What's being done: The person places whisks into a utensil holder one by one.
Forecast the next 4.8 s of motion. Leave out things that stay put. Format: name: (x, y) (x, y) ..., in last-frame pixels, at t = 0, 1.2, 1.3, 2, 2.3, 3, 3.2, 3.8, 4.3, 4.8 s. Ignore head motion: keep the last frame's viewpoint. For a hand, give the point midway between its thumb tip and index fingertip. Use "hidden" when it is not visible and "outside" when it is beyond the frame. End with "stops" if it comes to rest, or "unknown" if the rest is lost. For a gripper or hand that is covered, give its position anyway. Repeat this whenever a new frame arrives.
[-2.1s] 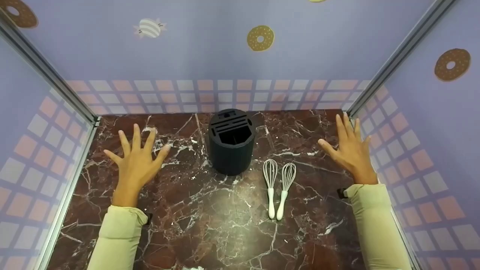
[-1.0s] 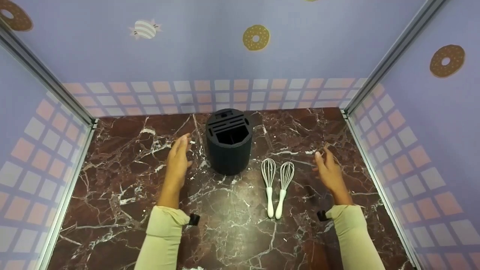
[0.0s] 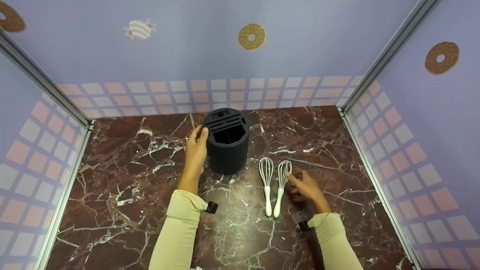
white whisk: (281, 188) (281, 188) (281, 188) (287, 185) (287, 183) (284, 174) (280, 170) (276, 153) (270, 139) (257, 126)
right hand: (288, 169) (279, 181) (280, 182) (286, 178) (286, 176) (281, 167) (279, 163) (275, 146) (270, 131) (256, 118)

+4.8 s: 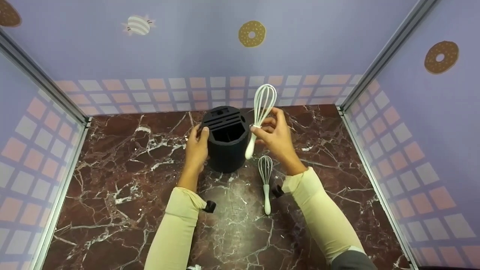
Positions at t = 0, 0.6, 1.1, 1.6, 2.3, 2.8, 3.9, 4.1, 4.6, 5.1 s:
white whisk: (257, 124) (240, 108) (227, 117) (223, 126) (222, 130) (222, 132) (226, 134) stops
right hand: (256, 116) (239, 99) (228, 109) (223, 113) (216, 119) (215, 125) (225, 124) (235, 119) (270, 116) (274, 135)

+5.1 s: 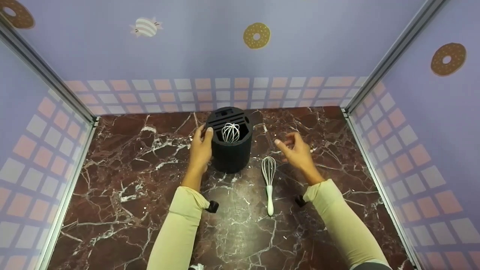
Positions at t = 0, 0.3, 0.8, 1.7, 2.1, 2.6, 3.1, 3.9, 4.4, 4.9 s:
white whisk: (269, 186) (269, 186) (269, 186) (269, 186) (270, 186) (269, 185) (270, 180) (268, 154) (262, 141) (259, 126)
right hand: (277, 136) (273, 151) (269, 165) (266, 175) (266, 177) (266, 176) (267, 171) (266, 144) (261, 129) (259, 114)

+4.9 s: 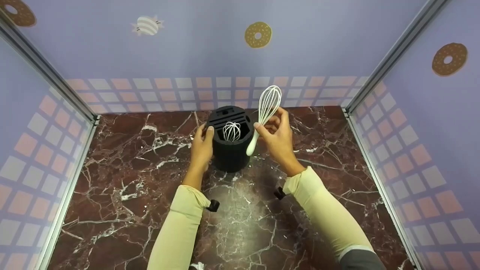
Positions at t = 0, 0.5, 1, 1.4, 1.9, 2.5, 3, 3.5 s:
white whisk: (260, 124) (261, 110) (256, 112) (251, 120) (248, 126) (246, 129) (239, 128) (239, 127)
right hand: (260, 113) (263, 98) (258, 100) (254, 107) (252, 111) (247, 115) stops

